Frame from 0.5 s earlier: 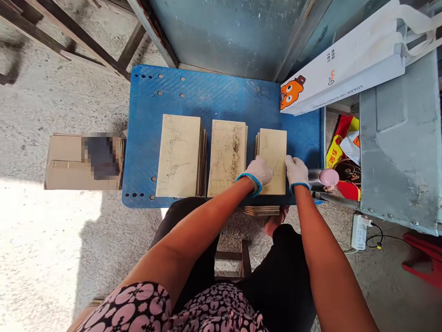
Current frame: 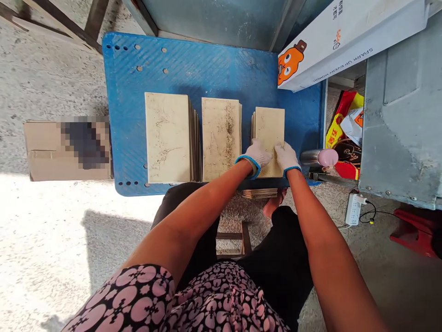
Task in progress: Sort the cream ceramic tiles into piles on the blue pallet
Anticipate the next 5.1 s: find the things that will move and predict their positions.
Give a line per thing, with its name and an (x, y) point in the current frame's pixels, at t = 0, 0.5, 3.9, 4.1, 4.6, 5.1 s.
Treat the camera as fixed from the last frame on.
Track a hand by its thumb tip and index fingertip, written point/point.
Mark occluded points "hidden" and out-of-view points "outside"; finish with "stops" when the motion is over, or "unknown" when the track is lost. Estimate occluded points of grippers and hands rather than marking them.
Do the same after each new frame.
cream ceramic tile: hidden hidden (287, 199) (282, 184) (278, 151) (271, 143)
left hand: (270, 156)/(260, 146) (270, 158)/(263, 142) (295, 206)/(276, 199) (285, 183)/(276, 181) (271, 143)/(273, 140) (269, 143)/(263, 138)

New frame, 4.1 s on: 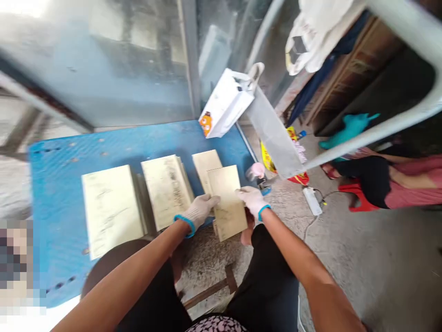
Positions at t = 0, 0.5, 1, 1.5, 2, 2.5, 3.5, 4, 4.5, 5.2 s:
cream ceramic tile: (227, 201) (220, 179) (214, 176) stops
cream ceramic tile: hidden hidden hidden hidden hidden hidden hidden (227, 236) (234, 245) (227, 191)
left hand: (224, 198)/(221, 201) (210, 176)/(212, 173) (210, 176)/(205, 175) (209, 178)/(201, 174) (214, 179)/(206, 175) (214, 185)/(203, 170) (211, 237)/(206, 226) (217, 248)/(220, 235) (224, 255)/(232, 241) (217, 189)/(218, 193)
right hand: (234, 191)/(234, 195) (223, 167)/(225, 172) (220, 168)/(220, 171) (219, 169)/(220, 175) (218, 172)/(221, 174) (235, 176)/(238, 180) unknown

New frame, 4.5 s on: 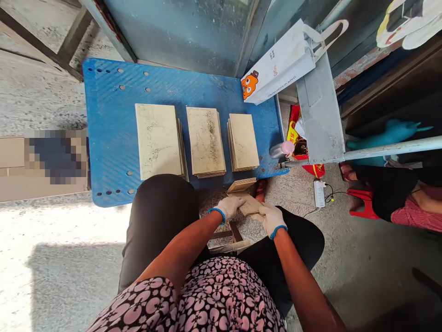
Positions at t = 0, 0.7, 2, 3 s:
cream ceramic tile: (250, 206) (260, 157) (244, 140) (244, 140)
left hand: (239, 211)/(246, 203) (252, 152)/(251, 156) (240, 141)/(234, 134) (241, 147)/(236, 144)
right hand: (259, 202)/(261, 205) (271, 148)/(269, 159) (253, 135)/(252, 144) (252, 140)/(252, 145)

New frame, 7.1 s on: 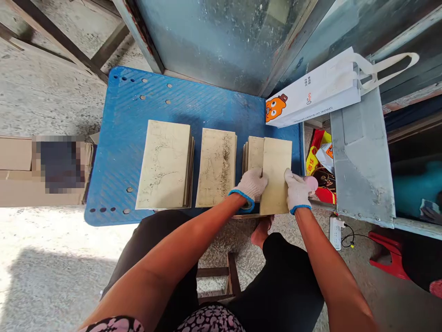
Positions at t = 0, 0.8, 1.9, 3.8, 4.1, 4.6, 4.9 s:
cream ceramic tile: (276, 175) (264, 168) stops
cream ceramic tile with dark marks: hidden hidden hidden (250, 232) (265, 245) (299, 233) (283, 192)
left hand: (265, 177)/(264, 182) (258, 174)/(252, 172) (265, 183)/(260, 170) (253, 213)/(257, 208) (245, 236)/(254, 228) (270, 236)/(271, 236) (276, 204)/(276, 207)
right hand: (285, 171)/(282, 175) (273, 165)/(271, 168) (274, 204)/(279, 215) (258, 235)/(270, 237) (281, 255)/(282, 247) (329, 228)/(314, 229) (292, 194)/(291, 197)

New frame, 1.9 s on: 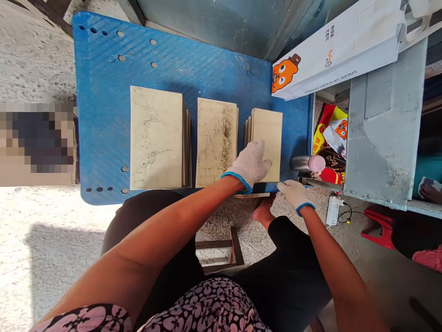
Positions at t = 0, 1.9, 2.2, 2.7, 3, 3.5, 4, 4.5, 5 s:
cream ceramic tile with dark marks: hidden (252, 211) (267, 224) (303, 214) (288, 173) (274, 145) (268, 144) stops
left hand: (269, 163)/(263, 149) (255, 193)/(259, 188) (247, 216)/(256, 208) (272, 216)/(273, 215) (280, 185)/(279, 187) (270, 151)/(267, 145) (265, 150)/(256, 146) (261, 153)/(251, 144) (261, 155)/(250, 144)
right hand: (276, 184)/(280, 195) (259, 214)/(270, 215) (282, 233)/(284, 225) (334, 209)/(318, 209) (298, 175)/(295, 177) (286, 139)/(287, 146) (278, 139)/(277, 143) stops

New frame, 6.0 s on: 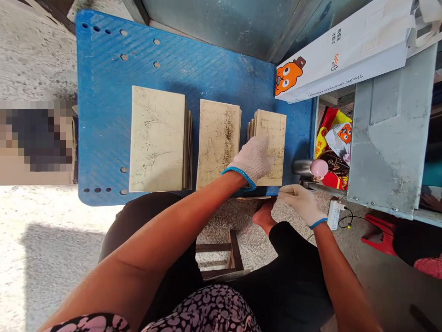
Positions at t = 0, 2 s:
left hand: (272, 158)/(266, 152) (274, 148)/(269, 149)
right hand: (278, 194)/(279, 193) (292, 147)/(287, 152)

